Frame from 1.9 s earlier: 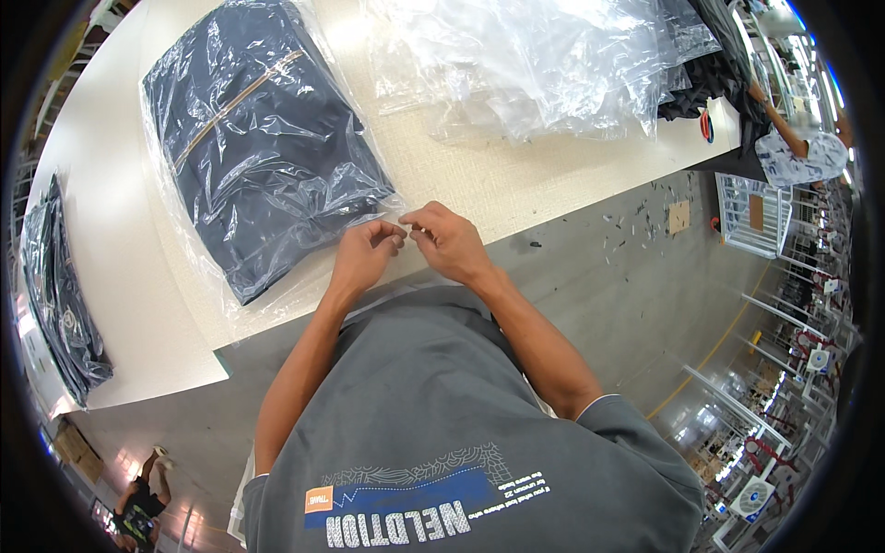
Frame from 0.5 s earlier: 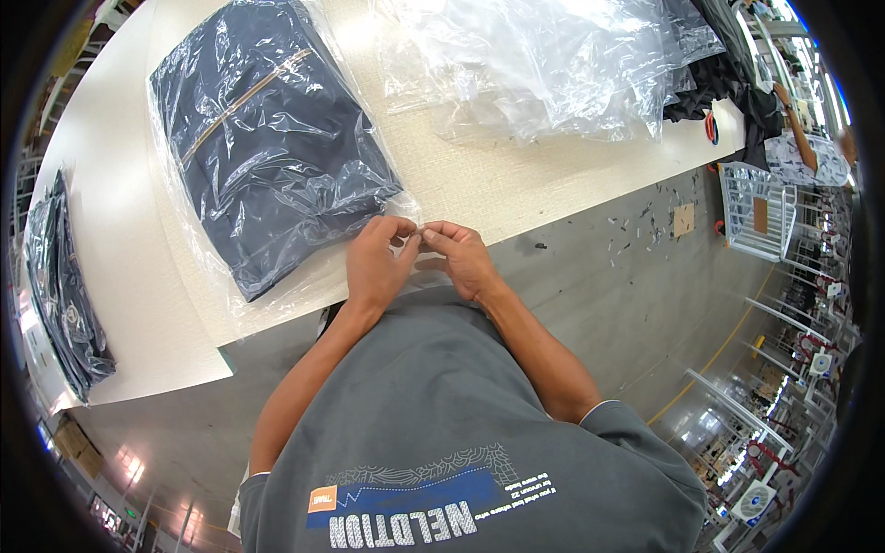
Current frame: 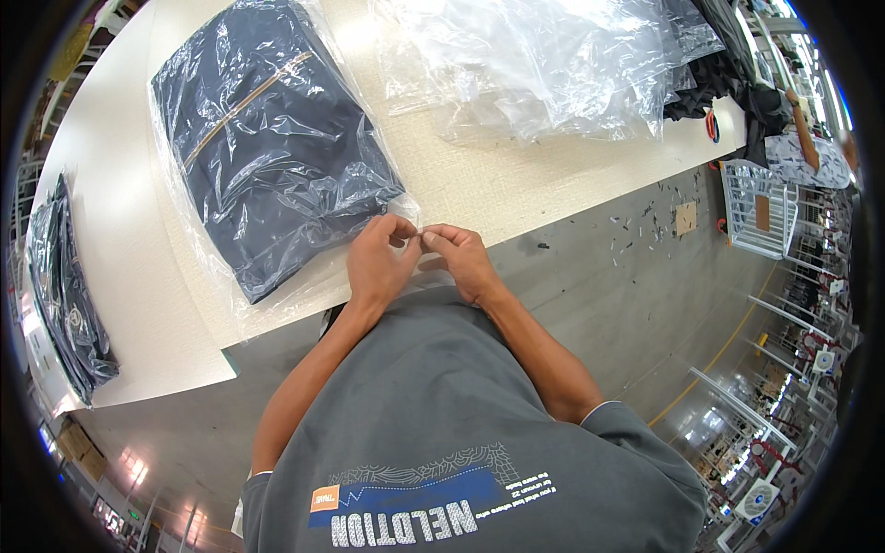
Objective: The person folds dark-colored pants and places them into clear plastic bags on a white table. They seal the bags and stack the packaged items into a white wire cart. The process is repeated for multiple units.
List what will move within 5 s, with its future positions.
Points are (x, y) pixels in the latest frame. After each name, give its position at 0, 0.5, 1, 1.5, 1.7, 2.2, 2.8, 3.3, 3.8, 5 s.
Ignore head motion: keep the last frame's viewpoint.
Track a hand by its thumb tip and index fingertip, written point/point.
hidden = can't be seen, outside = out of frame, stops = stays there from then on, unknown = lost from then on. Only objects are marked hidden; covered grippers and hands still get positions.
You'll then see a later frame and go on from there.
left hand: (417, 240)/(409, 234) (415, 244)/(409, 240) (404, 250)/(398, 245) (415, 251)/(411, 236) (419, 255)/(417, 239) (414, 245)/(412, 243) (272, 340)/(262, 318) (257, 337)/(255, 325) (246, 336)/(244, 335) (240, 318)/(243, 318)
right hand: (427, 233)/(415, 235) (423, 227)/(416, 239) (425, 216)/(424, 228) (425, 230)/(426, 235) (434, 234)/(436, 241) (442, 230)/(429, 214) (434, 233)/(423, 229) (447, 222)/(438, 216) (451, 207)/(444, 201) (449, 187)/(452, 189)

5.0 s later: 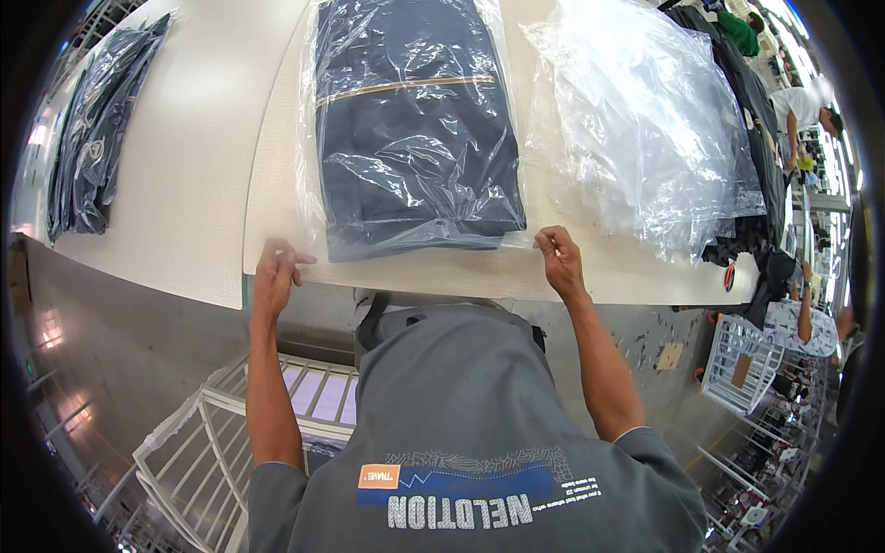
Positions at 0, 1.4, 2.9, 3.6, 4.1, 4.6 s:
left hand: (291, 254)/(292, 257) (286, 288)/(290, 286) (298, 256)/(299, 259) (293, 261)/(294, 271) (293, 262)/(295, 273) (304, 261)/(298, 264)
right hand: (539, 239)/(539, 242) (530, 277)/(530, 278) (531, 233)/(531, 238) (536, 240)/(532, 244) (533, 238)/(529, 245) (538, 239)/(537, 239)

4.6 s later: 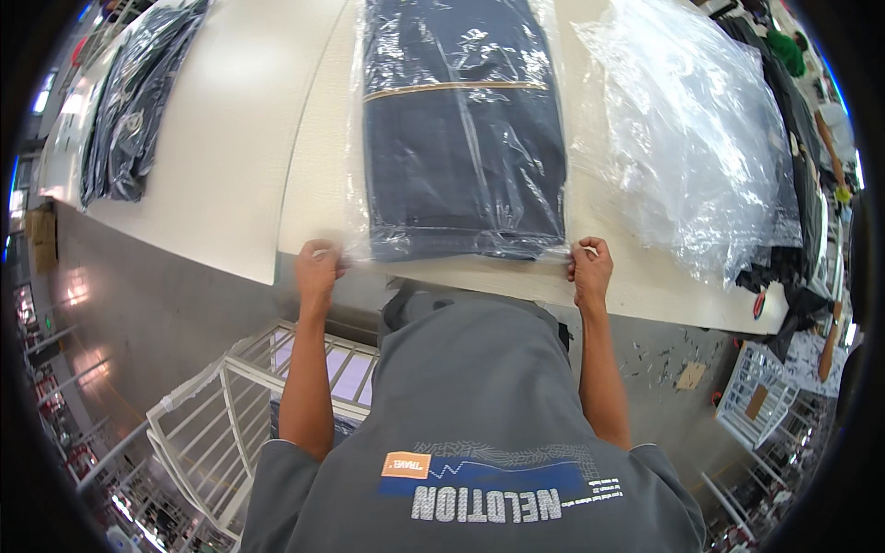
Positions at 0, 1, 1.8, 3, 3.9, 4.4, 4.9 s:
dark garment in clear plastic bag: (462, 122) (460, 123) (460, 118) (462, 83) (431, 130) (456, 147) (446, 150)
left hand: (339, 243)/(333, 245) (344, 246)/(343, 249) (375, 242)/(363, 239) (367, 143)/(351, 121) (317, 99)/(306, 80) (342, 301)/(353, 292) (332, 204)/(332, 184)
right hand: (575, 243)/(575, 243) (567, 242)/(566, 244) (550, 232)/(553, 242) (507, 210)/(530, 229) (489, 264)/(487, 267) (522, 245)/(542, 246) (443, 290)/(433, 281)

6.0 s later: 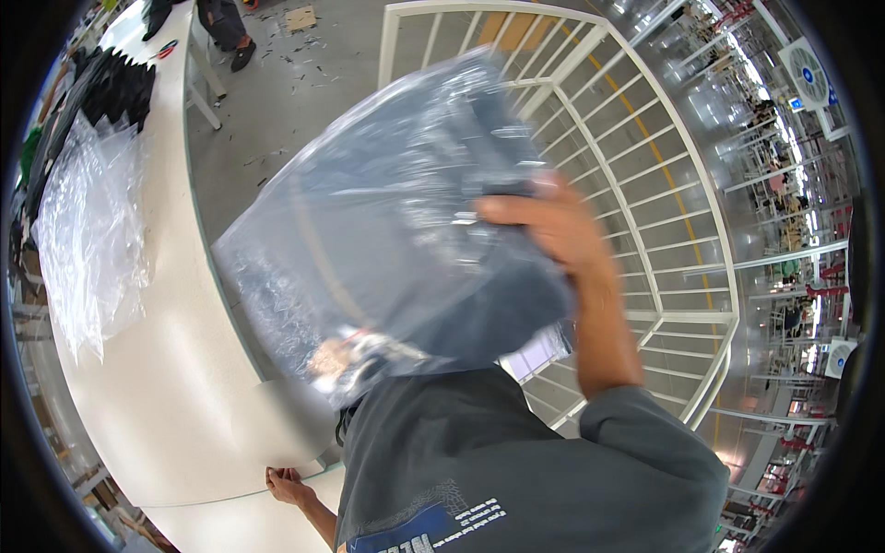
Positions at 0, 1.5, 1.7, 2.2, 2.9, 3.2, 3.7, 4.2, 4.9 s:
dark garment in clear plastic bag: (394, 228) (512, 307) (512, 307) (512, 307) hidden hidden hidden hidden hidden
folded dark garment with tan zipper and tags: (62, 118) (62, 118) (62, 118) (62, 118) (62, 118) (75, 124) (75, 134) hidden (129, 221)
left hand: (266, 467)/(266, 464) (206, 400)/(191, 407) (214, 401)/(198, 404) (272, 413)/(260, 417) (273, 425)/(279, 430) (301, 361)/(304, 380) (259, 366)/(285, 389) (75, 162)/(85, 151) (96, 294)/(82, 247)
right hand: (485, 213)/(483, 192) (506, 373)/(514, 381) (472, 338)/(480, 342) (501, 267)/(507, 270) (115, 55)/(116, 60) (109, 62)/(112, 66) (93, 69)/(101, 71) unknown

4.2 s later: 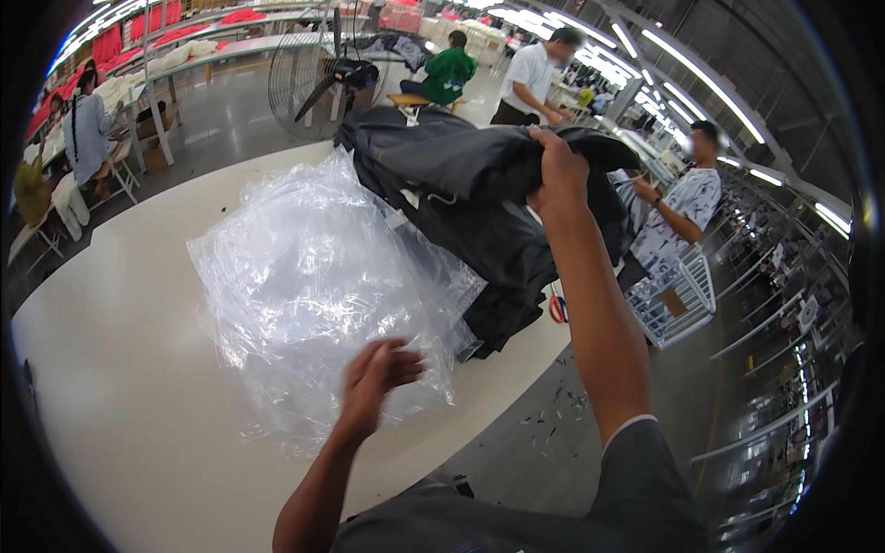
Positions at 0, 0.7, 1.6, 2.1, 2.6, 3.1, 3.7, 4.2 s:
folded dark garment with tan zipper and tags: (470, 163) outside (183, 459) (192, 443) (199, 444) (210, 442) (202, 441) (185, 449)
left hand: (384, 347)/(404, 342) (229, 403)/(273, 387) outside (175, 525)/(171, 525) (156, 514)/(156, 511) (174, 522)/(167, 516) (190, 534)/(182, 529) (150, 490)/(132, 473)
right hand: (533, 127)/(538, 132) outside (179, 386)/(176, 366) (253, 489)/(262, 475) (265, 506)/(281, 497) (266, 503)/(281, 497) (292, 471)/(302, 461) (346, 411)/(348, 411)

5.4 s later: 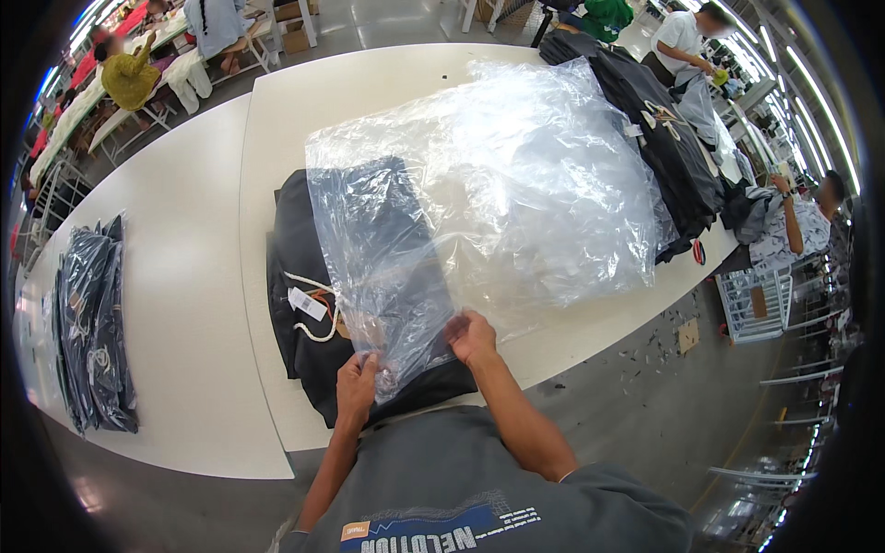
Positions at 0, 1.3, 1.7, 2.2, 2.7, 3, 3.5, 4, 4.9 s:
clear plastic bag: (408, 235) (344, 274) (285, 87) (298, 121) (316, 101) (329, 109) (334, 125) (331, 172) (355, 263)
left hand: (374, 356)/(383, 356) (311, 375)/(294, 359) (131, 122)/(121, 120) (271, 221)/(264, 208) (290, 177)/(271, 168) (293, 170)/(274, 156) (289, 191)/(282, 178) (295, 285)/(277, 263) (317, 422)/(304, 412)
right hand: (467, 306)/(458, 308) (419, 345)/(422, 318) outside/(410, 2) (387, 173)/(403, 149) (377, 138)/(397, 122) (376, 138)/(386, 123) (391, 172)/(398, 146) (407, 250)/(409, 217) (466, 383)/(467, 372)

